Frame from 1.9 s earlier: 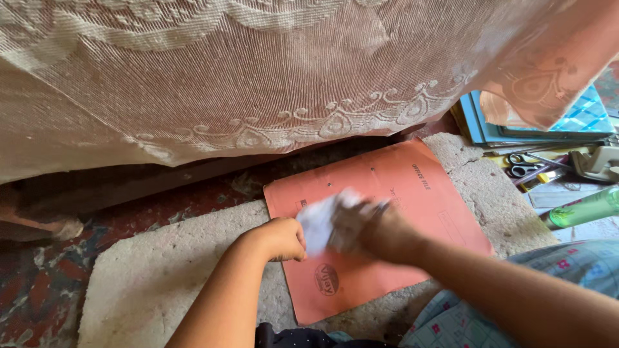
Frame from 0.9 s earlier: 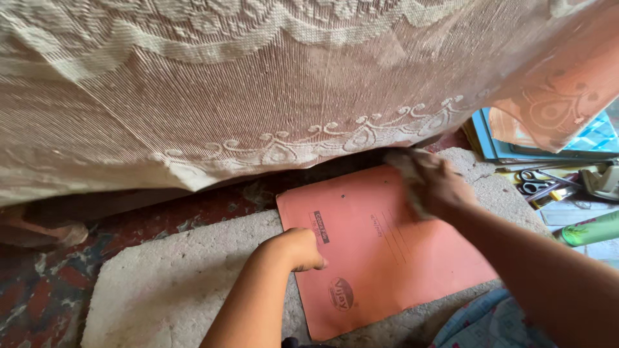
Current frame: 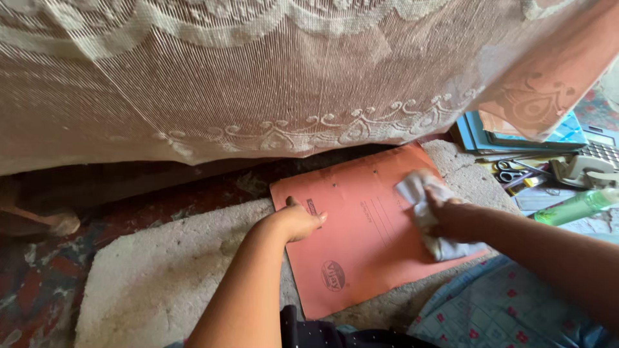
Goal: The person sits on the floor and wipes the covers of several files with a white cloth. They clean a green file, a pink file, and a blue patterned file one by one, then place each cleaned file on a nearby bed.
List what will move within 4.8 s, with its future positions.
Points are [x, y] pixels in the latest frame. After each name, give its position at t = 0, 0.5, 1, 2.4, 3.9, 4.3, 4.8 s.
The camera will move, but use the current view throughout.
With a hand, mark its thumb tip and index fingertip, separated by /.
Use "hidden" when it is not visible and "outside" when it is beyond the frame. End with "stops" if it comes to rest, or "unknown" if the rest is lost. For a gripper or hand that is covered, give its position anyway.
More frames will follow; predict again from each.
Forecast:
white cloth: [432, 217] [318, 268] [435, 225] [418, 174] [384, 226] [382, 235] [363, 208]
left hand: [325, 215]/[281, 197] [323, 212]/[281, 204] [324, 209]/[281, 199] [321, 193]/[284, 196] [322, 194]/[303, 211] [325, 186]/[305, 207] [317, 186]/[296, 203]
right hand: [421, 227]/[420, 192] [322, 297]/[323, 250] [423, 249]/[425, 191] [405, 178]/[406, 145] [383, 234]/[379, 205] [372, 250]/[379, 219] [364, 219]/[357, 196]

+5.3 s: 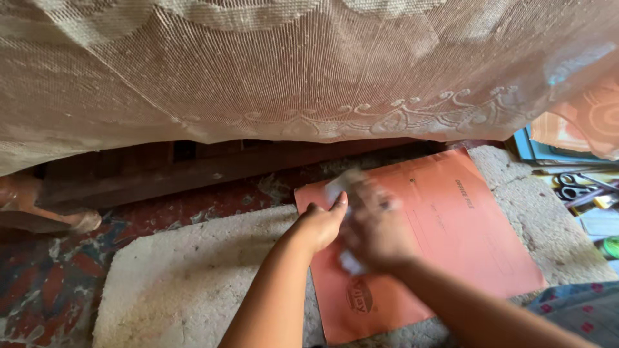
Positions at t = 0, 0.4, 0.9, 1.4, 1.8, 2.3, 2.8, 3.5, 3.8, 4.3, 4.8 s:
white cloth: [352, 220] [405, 186] [344, 271] [474, 244] [408, 275] [360, 257] [393, 192] [365, 250] [386, 239] [386, 253] [447, 227]
left hand: [346, 193]/[314, 210] [344, 193]/[308, 206] [344, 185]/[312, 208] [344, 186]/[305, 203] [346, 188]/[306, 201] [338, 183]/[300, 203] [326, 182]/[284, 201] [332, 192]/[309, 211] [332, 189]/[310, 209] [332, 188]/[300, 196] [334, 189]/[310, 206]
right hand: [349, 236]/[351, 195] [394, 193]/[392, 164] [339, 280]/[336, 246] [472, 286]/[457, 221] [399, 312]/[404, 249] [329, 281]/[318, 244] [365, 194]/[365, 166] [342, 262]/[347, 225] [378, 261]/[364, 221] [364, 269]/[369, 228] [430, 235]/[431, 202]

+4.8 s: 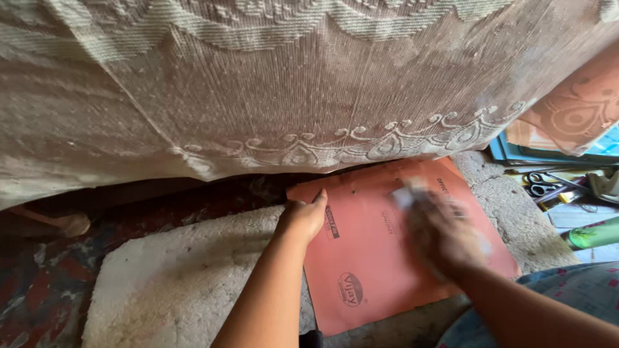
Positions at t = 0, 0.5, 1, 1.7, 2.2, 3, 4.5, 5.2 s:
pink office file: [395, 242] [401, 240] [400, 237] [393, 231] [388, 233] [387, 236] [382, 234] [424, 209]
white cloth: [433, 224] [375, 256] [411, 257] [348, 252] [420, 170] [344, 205] [375, 251] [515, 192]
left hand: [326, 190]/[303, 207] [334, 192]/[305, 208] [332, 195]/[305, 208] [316, 200]/[287, 208] [298, 214]/[294, 228] [298, 231]/[266, 220] [324, 239]/[308, 226] [254, 214]/[266, 206]
right hand: [418, 232]/[418, 201] [348, 281]/[353, 235] [467, 334]/[421, 290] [383, 312]/[358, 272] [414, 203]/[423, 173] [341, 213]/[331, 192] [358, 278]/[368, 233] [537, 207]/[521, 188]

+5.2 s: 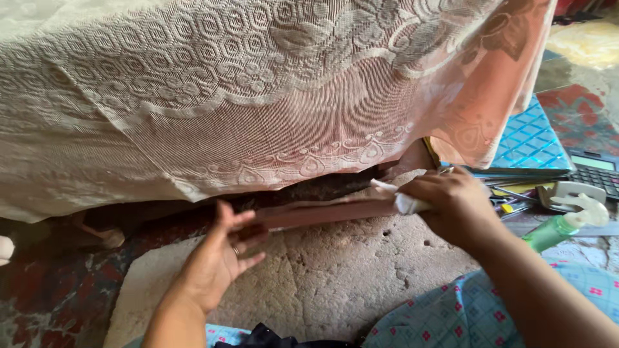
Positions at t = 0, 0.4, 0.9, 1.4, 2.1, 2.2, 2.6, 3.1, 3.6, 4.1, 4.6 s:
pink office file: [343, 213] [342, 207] [337, 209] [331, 243] [340, 252] [343, 252] stops
white cloth: [401, 197] [422, 175] [432, 144] [393, 166] [366, 239] [369, 233] [306, 268] [352, 211] [365, 197] [323, 265] [436, 249]
left hand: [227, 219]/[245, 217] [270, 210]/[264, 197] [272, 203]/[270, 197] [268, 224]/[262, 223] [278, 243]/[258, 246] [280, 243]/[255, 244] [289, 235]/[288, 243] [283, 225]/[276, 246] [280, 220]/[266, 245] [287, 223]/[285, 238] [289, 225]/[282, 239]
right hand: [418, 207]/[403, 194] [416, 180]/[417, 167] [430, 144]/[431, 135] [406, 176]/[395, 159] [369, 240]/[365, 228] [357, 263]/[350, 249] [312, 303]/[288, 273] [343, 230]/[336, 208] [363, 219]/[358, 190] [315, 315]/[301, 274] [423, 249]/[411, 235]

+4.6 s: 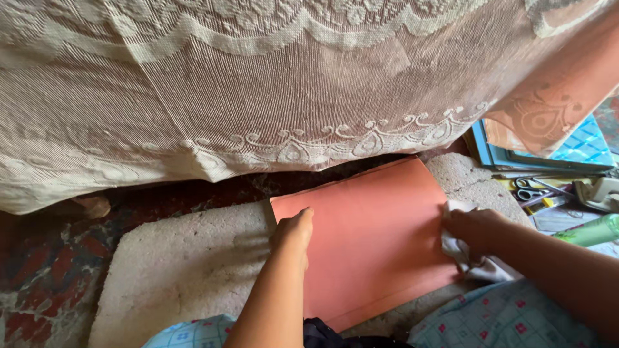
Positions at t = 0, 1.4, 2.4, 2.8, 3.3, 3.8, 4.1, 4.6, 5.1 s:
white cloth: [469, 244] [334, 227] [418, 187] [344, 250] [447, 233] [332, 281] [337, 241] [404, 189] [356, 198]
left hand: [309, 209]/[296, 224] [306, 212]/[298, 227] [312, 207]/[294, 230] [310, 207]/[288, 229] [310, 208]/[285, 230] [299, 212]/[283, 232] [303, 209]/[286, 233] [307, 210]/[288, 229] [310, 206]/[285, 227]
right hand: [453, 243]/[439, 226] [337, 248]/[323, 219] [405, 204]/[404, 172] [334, 279]/[320, 250] [466, 259]/[425, 242] [329, 320]/[304, 307] [324, 266]/[309, 247] [388, 202]/[389, 178] [341, 220]/[340, 194]

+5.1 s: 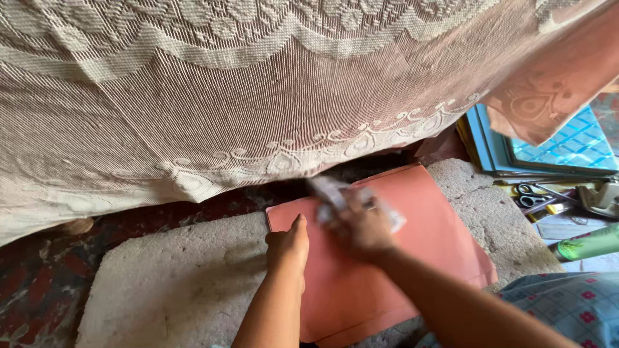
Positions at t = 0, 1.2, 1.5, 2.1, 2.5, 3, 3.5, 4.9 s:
pink office file: [375, 253] [368, 244] [367, 239] [373, 240] [376, 240] [373, 243] [367, 241] [367, 243]
white cloth: [350, 207] [425, 249] [334, 292] [406, 251] [328, 290] [397, 221] [410, 245] [387, 200]
left hand: [301, 217]/[276, 239] [298, 206]/[287, 219] [295, 205]/[281, 219] [299, 209]/[283, 224] [297, 207]/[287, 220] [300, 206]/[284, 221] [297, 205]/[285, 223] [297, 208]/[289, 227]
right hand: [335, 231]/[333, 203] [454, 282]/[408, 271] [356, 334]/[322, 325] [427, 291]/[384, 273] [323, 334]/[294, 309] [378, 223]/[374, 198] [385, 231]/[396, 224] [382, 207]/[379, 184]

